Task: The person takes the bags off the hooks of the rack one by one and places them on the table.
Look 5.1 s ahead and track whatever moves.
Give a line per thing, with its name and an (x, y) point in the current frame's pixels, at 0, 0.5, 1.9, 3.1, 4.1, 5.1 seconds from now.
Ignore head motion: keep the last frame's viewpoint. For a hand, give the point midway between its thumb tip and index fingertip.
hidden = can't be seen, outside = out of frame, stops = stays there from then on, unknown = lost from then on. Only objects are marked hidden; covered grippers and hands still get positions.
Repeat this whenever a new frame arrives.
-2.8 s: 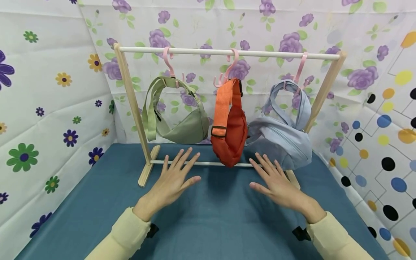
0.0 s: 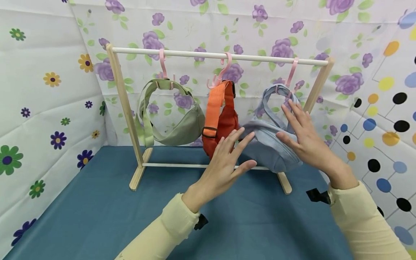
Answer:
left hand: (250, 148) (249, 134) (262, 116) (265, 100) (267, 92) (268, 92)
right hand: (275, 119) (278, 101) (285, 69) (284, 64) stops

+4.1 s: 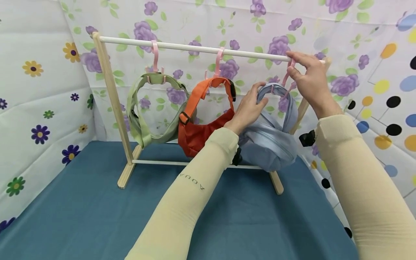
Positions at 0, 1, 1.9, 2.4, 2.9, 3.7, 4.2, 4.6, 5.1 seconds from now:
light blue bag: (269, 143) (271, 145) (273, 143) (275, 147) (278, 154) (275, 155) (281, 154) stops
left hand: (263, 91) (264, 91) (269, 86) (271, 88) (277, 96) (273, 97) (276, 93) (275, 89) (276, 93)
right hand: (283, 62) (284, 61) (282, 62) (282, 62) (283, 61) (301, 74) (314, 117) (305, 141) (300, 152)

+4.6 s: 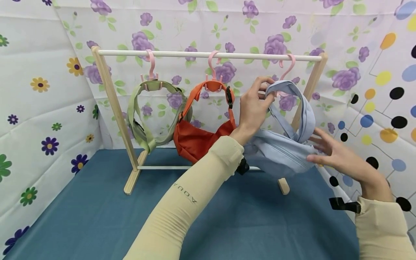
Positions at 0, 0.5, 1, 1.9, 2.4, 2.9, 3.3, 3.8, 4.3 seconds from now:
light blue bag: (281, 150) (281, 152) (291, 160) (294, 169) (296, 181) (299, 195) (298, 200) (296, 200) (292, 199)
left hand: (271, 88) (271, 92) (266, 106) (265, 147) (268, 158) (273, 168) (271, 173) (267, 178) (263, 181)
right hand: (305, 139) (300, 150) (314, 140) (315, 145) (317, 153) (317, 163) (312, 167) (306, 167) (298, 165)

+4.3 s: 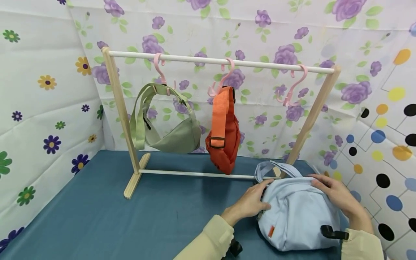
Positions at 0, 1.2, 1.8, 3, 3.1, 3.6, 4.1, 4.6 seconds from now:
light blue bag: (299, 212) (294, 215) (293, 215) stops
left hand: (269, 191) (266, 198) (275, 215) (268, 182) (265, 178) (252, 158) (242, 152) (224, 132)
right hand: (304, 177) (293, 197) (290, 198) (286, 174) (286, 171) (273, 165) (259, 168) (254, 153)

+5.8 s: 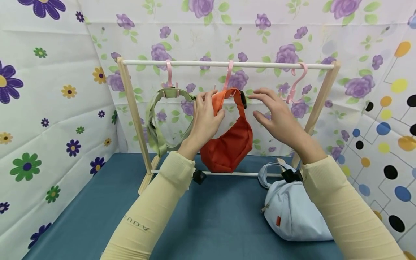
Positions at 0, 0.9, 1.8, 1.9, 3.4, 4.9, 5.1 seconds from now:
orange waist bag: (228, 146) (225, 145) (222, 147) (221, 147) (223, 153) (215, 163) (216, 164)
left hand: (218, 101) (216, 97) (215, 96) (215, 96) (223, 79) (219, 92) (220, 92)
right hand: (247, 106) (225, 69) (221, 68) (221, 68) (222, 68) (242, 119) (240, 126)

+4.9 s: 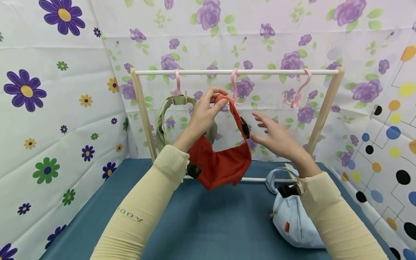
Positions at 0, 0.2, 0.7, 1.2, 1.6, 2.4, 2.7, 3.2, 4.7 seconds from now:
orange waist bag: (221, 165) (222, 165) (224, 168) (233, 161) (240, 157) (243, 154) (246, 155) (243, 167) (235, 186)
left hand: (225, 98) (226, 98) (225, 100) (205, 125) (211, 144) (205, 160) (204, 163) (197, 160) (190, 165)
right hand: (248, 123) (246, 131) (241, 146) (259, 129) (253, 119) (255, 114) (261, 117) (274, 134) (274, 164)

